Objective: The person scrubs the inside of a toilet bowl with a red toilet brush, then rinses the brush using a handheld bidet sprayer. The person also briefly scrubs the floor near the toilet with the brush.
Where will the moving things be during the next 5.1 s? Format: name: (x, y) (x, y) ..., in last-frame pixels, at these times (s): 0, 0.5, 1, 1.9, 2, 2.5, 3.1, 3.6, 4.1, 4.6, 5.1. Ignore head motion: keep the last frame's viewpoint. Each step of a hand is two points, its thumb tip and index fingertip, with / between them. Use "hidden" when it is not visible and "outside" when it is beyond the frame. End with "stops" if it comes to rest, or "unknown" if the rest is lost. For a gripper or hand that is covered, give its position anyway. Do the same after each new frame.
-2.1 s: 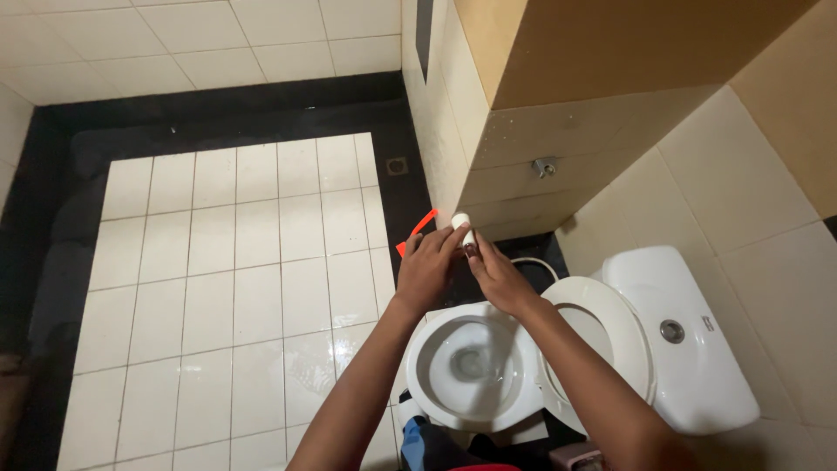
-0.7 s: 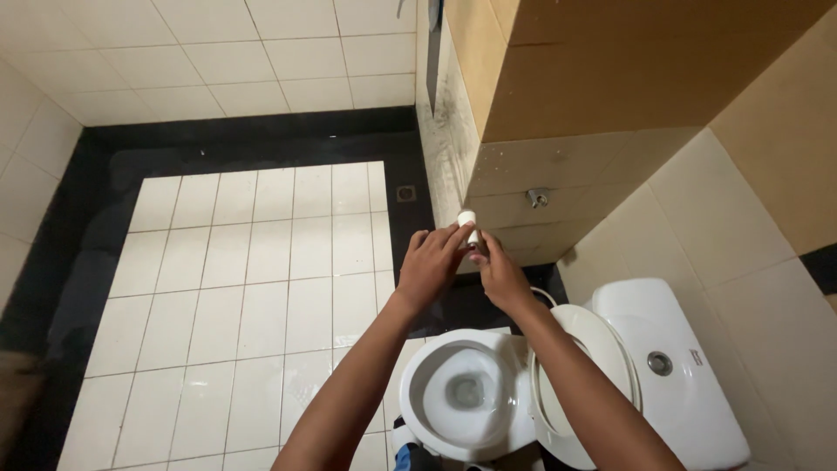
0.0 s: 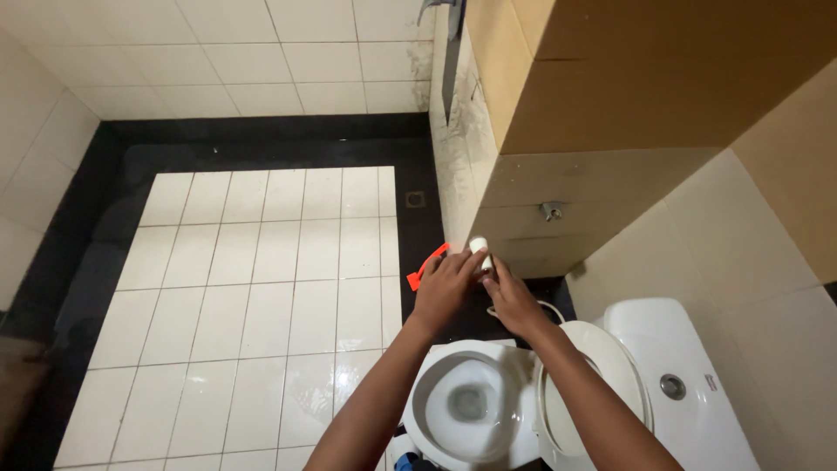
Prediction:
white handheld bidet sprayer: (481, 254) (470, 256) (469, 256) (466, 258) (467, 258) (465, 259) (469, 263) (482, 264) (484, 262) (479, 256) (481, 250)
left hand: (477, 279)/(483, 248) (463, 280)/(470, 252) (461, 280)/(469, 252) (458, 282)/(466, 252) (457, 283)/(465, 253) (456, 284)/(464, 255) (461, 285)/(467, 258) (475, 288)/(480, 259) (477, 287)/(483, 258) (474, 280)/(480, 251) (470, 274)/(479, 246)
right hand: (487, 279)/(493, 252) (477, 281)/(481, 255) (476, 282)/(480, 258) (473, 282)/(476, 260) (474, 283)/(477, 260) (472, 284)/(477, 261) (472, 287)/(477, 262) (484, 289)/(489, 264) (486, 288)/(491, 263) (482, 283)/(487, 258) (482, 275)/(492, 251)

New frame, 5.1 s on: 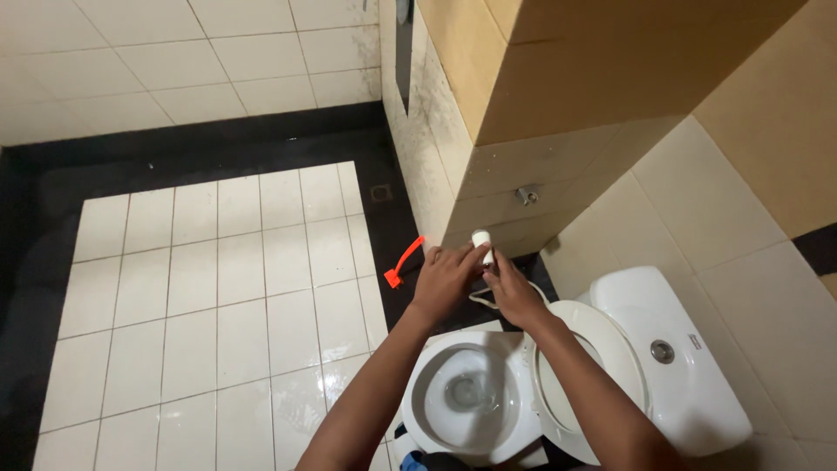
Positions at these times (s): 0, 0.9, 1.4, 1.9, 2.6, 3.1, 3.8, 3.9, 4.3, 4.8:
white handheld bidet sprayer: (484, 247) (433, 235) (422, 232) (422, 232) (451, 232) (539, 215) (458, 258) (455, 256) (459, 256) (463, 261)
left hand: (478, 274)/(484, 245) (440, 263)/(446, 234) (432, 263)/(437, 235) (431, 265)/(437, 238) (453, 268)/(460, 240) (502, 258)/(504, 224) (448, 290)/(440, 264) (446, 291)/(440, 264) (453, 291)/(450, 263) (459, 295)/(456, 268)
right hand: (486, 273)/(492, 246) (453, 265)/(458, 239) (447, 265)/(452, 242) (446, 266)/(451, 244) (461, 274)/(470, 243) (506, 253)/(503, 224) (459, 284)/(447, 264) (457, 284)/(446, 262) (466, 286)/(456, 264) (467, 295)/(458, 267)

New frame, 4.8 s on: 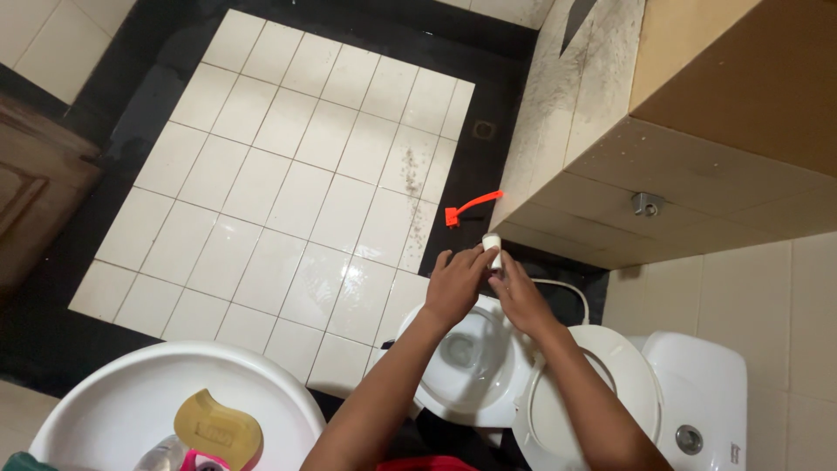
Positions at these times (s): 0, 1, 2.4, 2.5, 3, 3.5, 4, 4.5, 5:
white handheld bidet sprayer: (493, 251) (766, 184) (666, 181) (666, 181) hidden hidden hidden hidden hidden
left hand: (482, 276)/(494, 249) (695, 208)/(692, 194) (422, 199)/(418, 156) (374, 197)/(366, 156) (173, 266)/(132, 232) (132, 321)/(78, 298) (112, 319)/(48, 303) (81, 301)/(11, 291) (70, 360)/outside
right hand: (492, 280)/(498, 248) (688, 210)/(692, 183) (427, 194)/(427, 164) (381, 194)/(377, 165) (176, 258)/(150, 231) (122, 315)/(87, 293) (102, 312)/(57, 299) (79, 293)/(28, 285) (59, 357)/outside

